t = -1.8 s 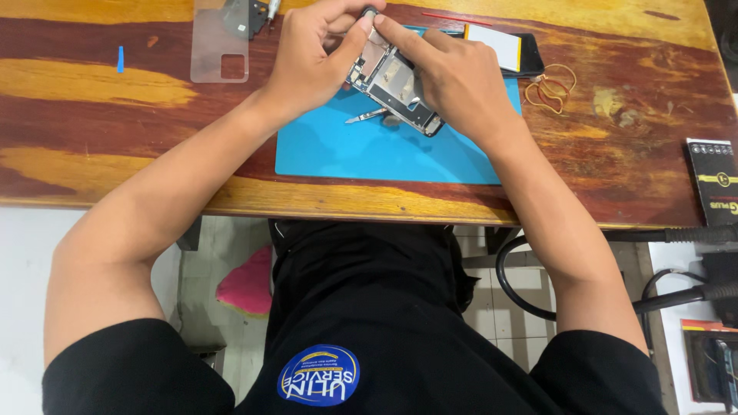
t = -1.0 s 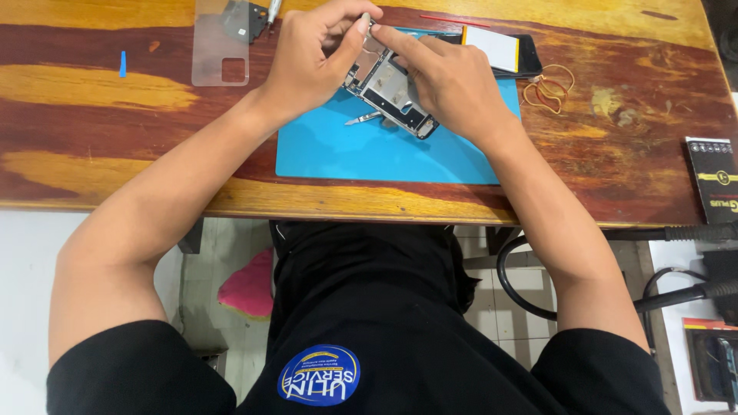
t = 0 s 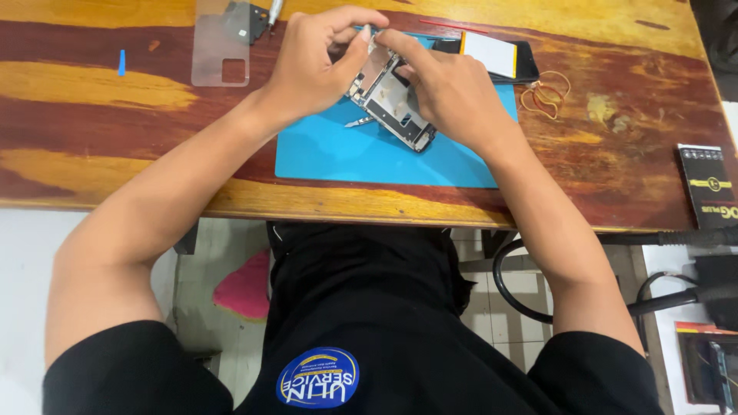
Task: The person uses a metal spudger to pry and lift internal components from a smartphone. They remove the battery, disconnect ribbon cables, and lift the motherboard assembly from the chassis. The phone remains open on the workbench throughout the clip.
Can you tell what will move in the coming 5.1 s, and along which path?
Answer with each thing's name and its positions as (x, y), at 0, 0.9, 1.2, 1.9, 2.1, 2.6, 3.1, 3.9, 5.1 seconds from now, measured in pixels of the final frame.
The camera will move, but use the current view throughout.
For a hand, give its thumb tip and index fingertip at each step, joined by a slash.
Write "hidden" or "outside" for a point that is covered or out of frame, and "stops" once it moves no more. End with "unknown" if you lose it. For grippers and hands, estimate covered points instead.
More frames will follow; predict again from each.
left hand: (365, 35)/(382, 24) (371, 26)/(377, 28) (372, 25)/(381, 31) (367, 23)/(372, 38) (363, 26)/(370, 36) (375, 42)/(370, 15) (373, 46)/(374, 20) (367, 50)/(372, 21) (364, 22)/(359, 45)
right hand: (409, 77)/(387, 34) (402, 55)/(399, 33) (402, 54)/(400, 32) (398, 57)/(394, 36) (398, 58)/(394, 37) (411, 43)/(404, 21) (408, 44)/(400, 24) (406, 45)/(398, 24) (402, 50)/(397, 35)

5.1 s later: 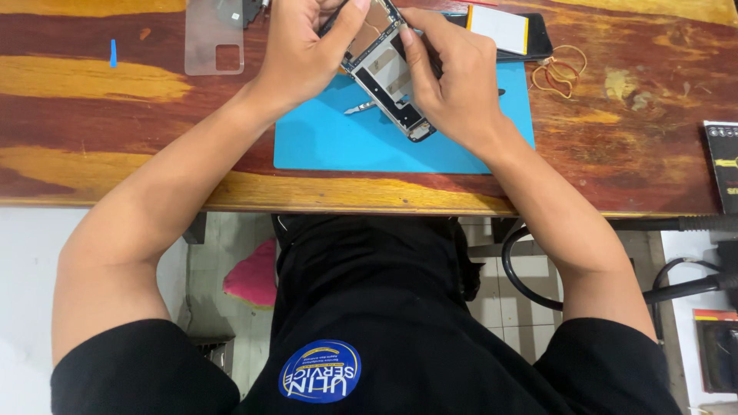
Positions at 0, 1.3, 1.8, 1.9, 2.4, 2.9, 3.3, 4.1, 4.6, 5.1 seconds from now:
opened smartphone chassis: (384, 68) (378, 75) (388, 64) (388, 64) (389, 68) (391, 69) (383, 66) (368, 11) (403, 72) (398, 79)
right hand: (404, 29)/(398, 12) (399, 35)/(395, 19) (412, 22)/(403, 7) (411, 23)/(403, 7) (405, 30)/(398, 15) (408, 29)/(396, 11) (399, 37)/(394, 9) (438, 3)/(428, 6) outside/(454, 14) (430, 7)/(414, 20)

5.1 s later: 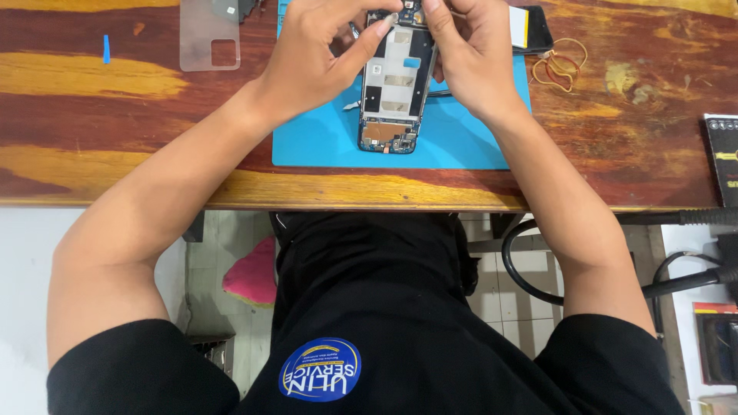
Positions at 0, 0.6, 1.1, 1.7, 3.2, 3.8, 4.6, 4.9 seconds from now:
left hand: (377, 27)/(388, 9) (381, 27)/(392, 12) (381, 28)/(392, 11) (385, 25)/(397, 9) (386, 27)/(397, 12) (385, 29)/(397, 5) (387, 20)/(365, 38) (389, 14)/(387, 24)
right hand: outside/(413, 14) (430, 0)/(413, 11) (417, 16)/(413, 12) (417, 21)/(414, 13) (420, 20)/(414, 13) (415, 22)/(409, 10) (410, 26)/(404, 6) (402, 29)/(395, 7)

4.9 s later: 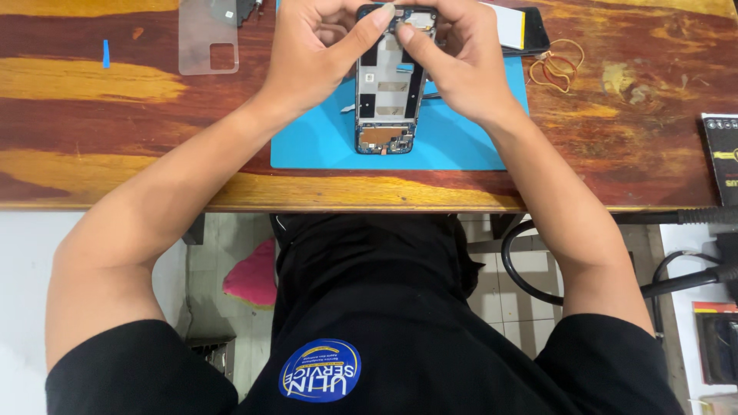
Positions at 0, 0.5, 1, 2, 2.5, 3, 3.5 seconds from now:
left hand: (387, 17)/(385, 26) (382, 21)/(380, 29) (373, 28)/outside (368, 30)/(387, 21) stops

